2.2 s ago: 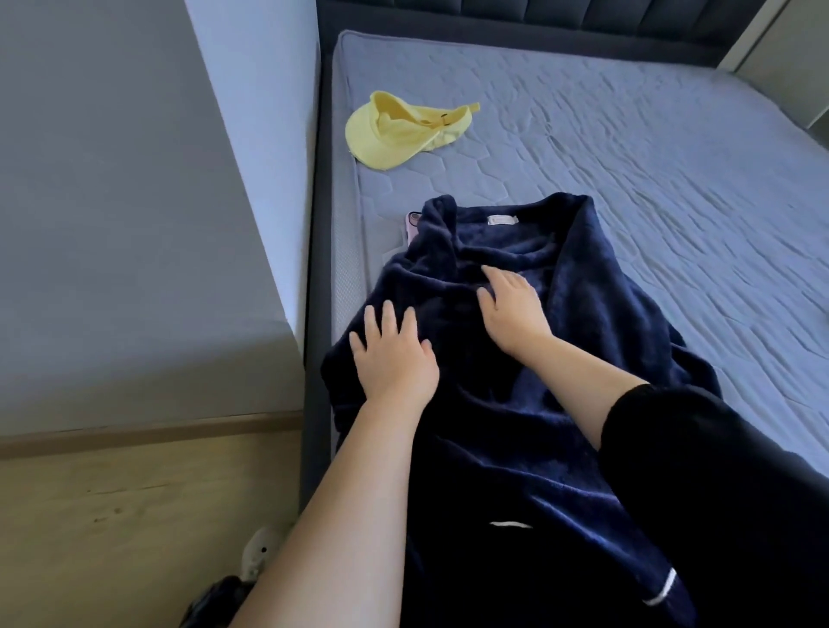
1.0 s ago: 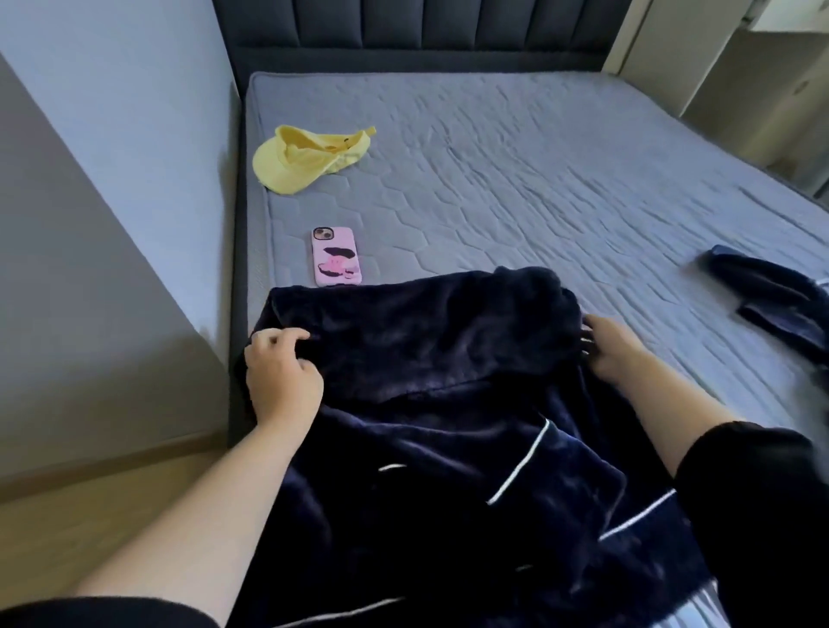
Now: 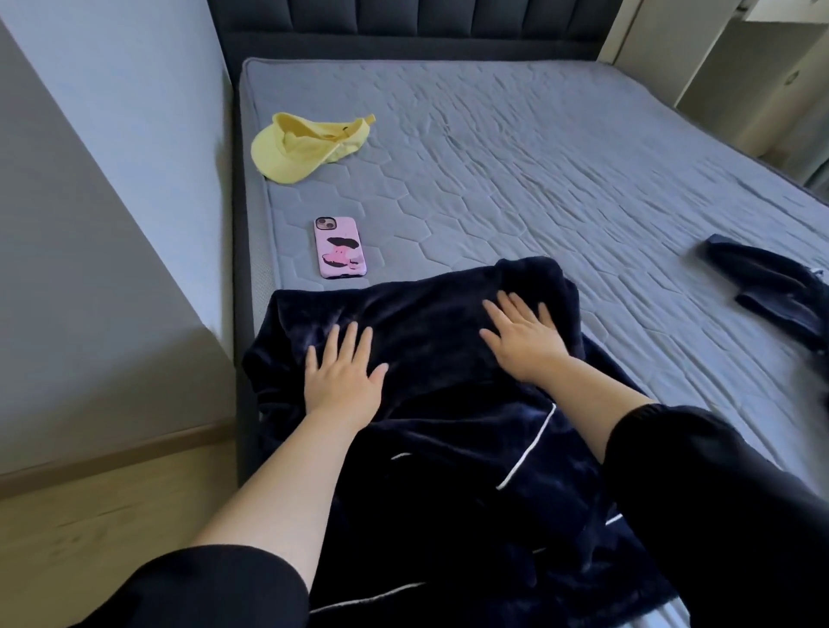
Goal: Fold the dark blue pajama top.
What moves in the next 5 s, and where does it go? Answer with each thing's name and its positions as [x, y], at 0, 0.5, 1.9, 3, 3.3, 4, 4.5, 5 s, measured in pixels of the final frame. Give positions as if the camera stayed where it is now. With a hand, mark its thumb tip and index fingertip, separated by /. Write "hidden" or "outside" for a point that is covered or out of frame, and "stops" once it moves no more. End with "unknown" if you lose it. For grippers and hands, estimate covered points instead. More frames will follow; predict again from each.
dark blue pajama top: [447, 427] [441, 406] [473, 436] [468, 429] [481, 418] [473, 422] [473, 427] [456, 439]
left hand: [383, 356]/[366, 320] [378, 324]/[358, 266] [375, 505]/[380, 503] [461, 421]/[442, 399] [487, 431]/[480, 373] [477, 431]/[472, 377] [475, 437]/[472, 383] [417, 433]/[403, 382]
right hand: [484, 325]/[488, 295] [478, 299]/[459, 251] [602, 437]/[589, 437] [605, 325]/[618, 326] [641, 315]/[648, 323] [648, 389]/[635, 401] [671, 429]/[668, 458] [493, 400]/[499, 359]

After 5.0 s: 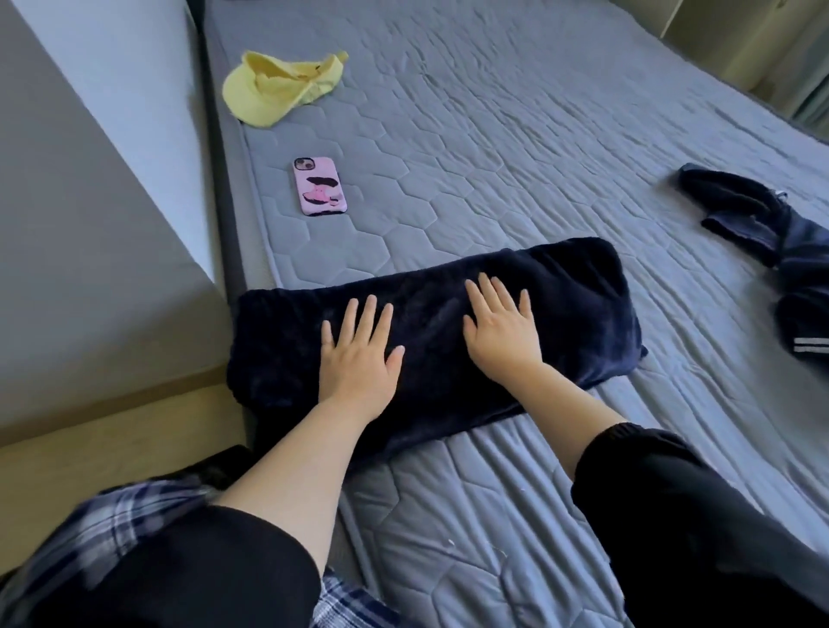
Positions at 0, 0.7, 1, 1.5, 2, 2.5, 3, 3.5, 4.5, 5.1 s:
dark blue pajama top: [434, 350] [469, 342] [461, 339] [366, 337] [401, 336] [460, 319] [480, 301] [473, 327] [476, 321] [477, 321]
left hand: [397, 344]/[383, 301] [298, 357]/[273, 372] [278, 337]/[262, 341] [113, 313]/[86, 317] [329, 213]/[313, 212] [474, 249]/[484, 248] [468, 266]/[444, 219] [468, 310]/[451, 264] [405, 371]/[399, 366] [439, 337]/[424, 290]
right hand: [467, 314]/[472, 279] [390, 335]/[390, 296] [383, 320]/[386, 282] [281, 289]/[295, 257] [387, 276]/[365, 298] [510, 281]/[492, 277] [544, 310]/[539, 311] [478, 260]/[475, 244] [406, 260]/[399, 239] [457, 247]/[465, 229]

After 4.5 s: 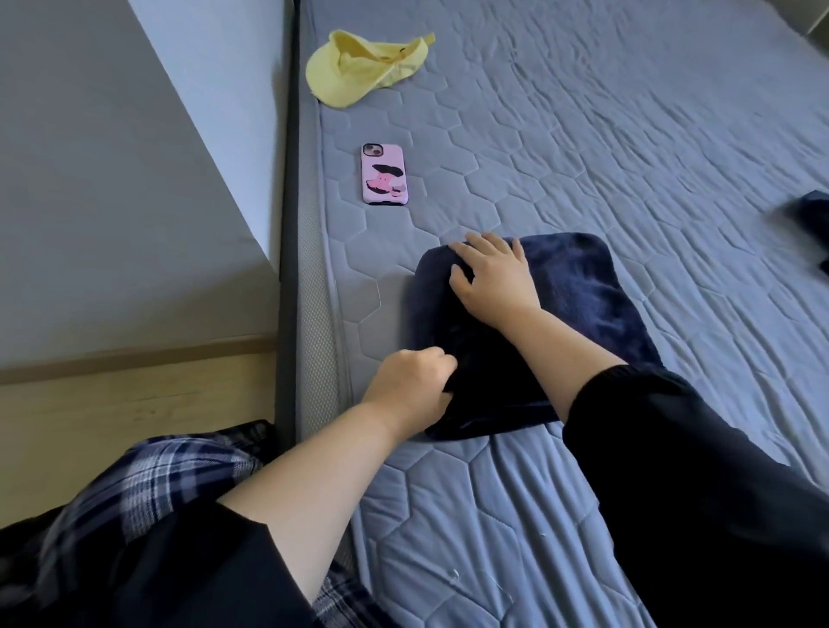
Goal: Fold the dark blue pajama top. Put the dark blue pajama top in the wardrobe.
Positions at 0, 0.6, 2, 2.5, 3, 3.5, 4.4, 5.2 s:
dark blue pajama top: [525, 343] [525, 341] [188, 260] hidden hidden hidden hidden hidden
left hand: [439, 383]/[433, 377] [481, 354]/[473, 301] [69, 269]/[93, 273] unknown
right hand: [459, 265]/[456, 242] [517, 258]/[529, 239] [237, 172]/[232, 183] unknown

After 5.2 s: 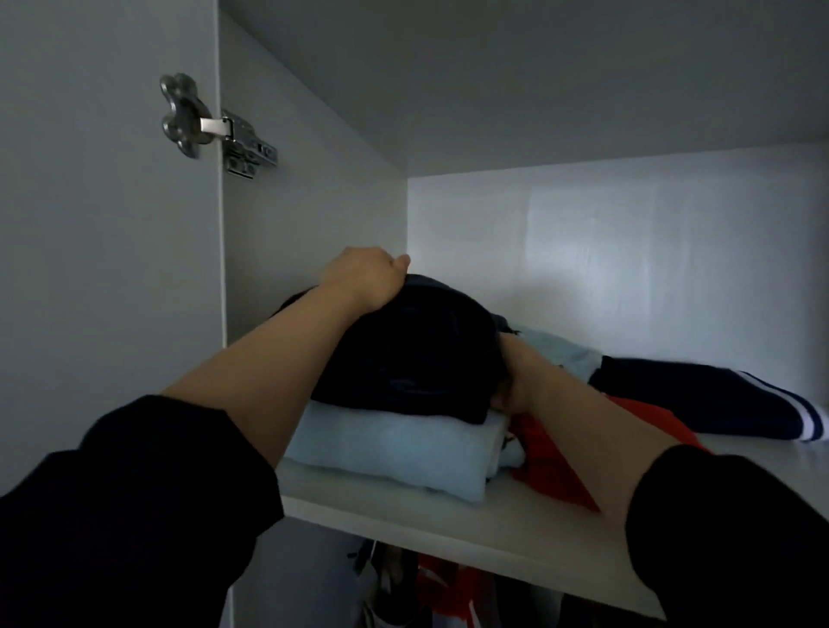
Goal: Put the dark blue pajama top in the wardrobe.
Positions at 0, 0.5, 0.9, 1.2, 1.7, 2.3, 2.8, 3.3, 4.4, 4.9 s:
dark blue pajama top: [412, 350] [400, 363] [410, 352] [390, 354] hidden hidden hidden hidden hidden hidden
left hand: [403, 256]/[385, 276] [402, 307]/[396, 300] [432, 285]/[431, 279] [697, 403]/[701, 340] unknown
right hand: [462, 338]/[448, 354] [443, 332]/[441, 326] [523, 306]/[526, 296] outside unknown

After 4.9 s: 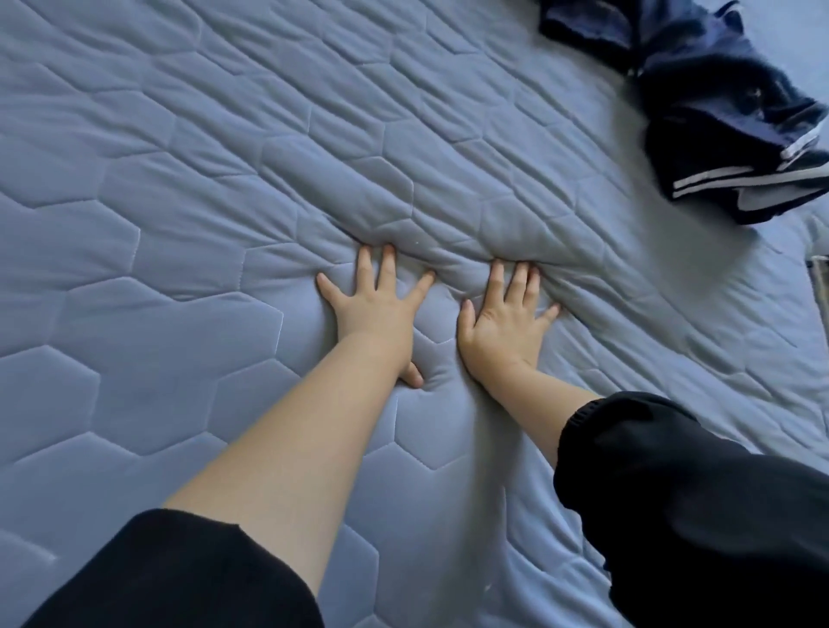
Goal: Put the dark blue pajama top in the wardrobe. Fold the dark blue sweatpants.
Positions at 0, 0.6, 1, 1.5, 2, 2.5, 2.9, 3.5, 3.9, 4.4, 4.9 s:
dark blue sweatpants with white stripes: [706, 84] [706, 84] [724, 88] [612, 268] [406, 515] outside hidden hidden hidden hidden hidden
left hand: [420, 375]/[432, 261] [517, 382]/[495, 322] [546, 382]/[510, 323] [260, 546]/[288, 473] unknown
right hand: [467, 303]/[500, 265] [588, 251]/[575, 217] [687, 212]/[669, 179] [366, 463]/[356, 500] unknown

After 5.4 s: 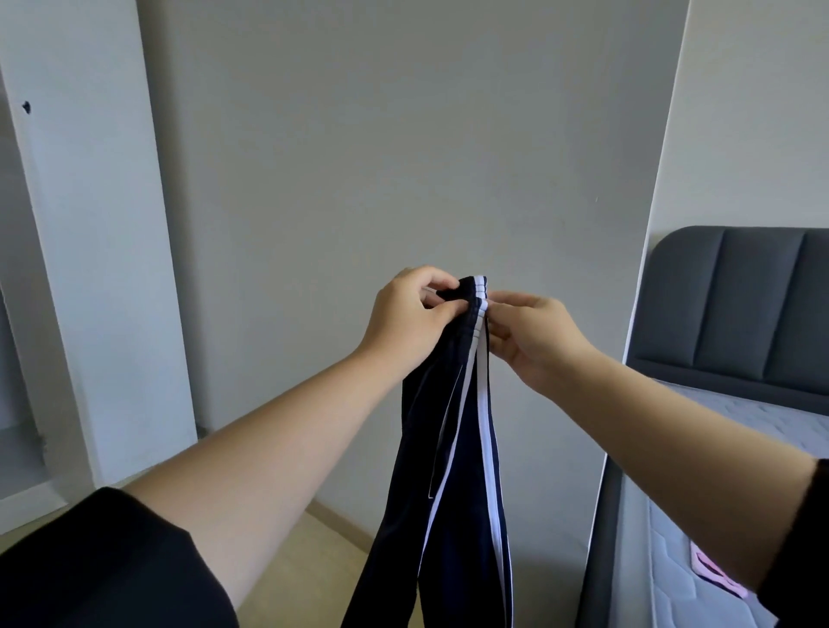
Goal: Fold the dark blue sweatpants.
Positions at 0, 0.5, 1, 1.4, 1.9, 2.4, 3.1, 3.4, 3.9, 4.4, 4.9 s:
dark blue sweatpants with white stripes: [447, 479] [442, 484] [431, 485] [444, 411] [448, 334] [530, 261] outside outside outside outside outside
left hand: [462, 300]/[460, 287] [451, 306]/[434, 311] [445, 291]/[421, 310] [434, 241]/[381, 230] [437, 164]/[432, 171] outside/[538, 39] outside outside outside outside outside
right hand: [478, 312]/[465, 309] [470, 319]/[450, 309] [461, 318]/[442, 318] [482, 261]/[461, 242] [505, 170]/[487, 174] outside/[625, 36] outside outside outside outside outside

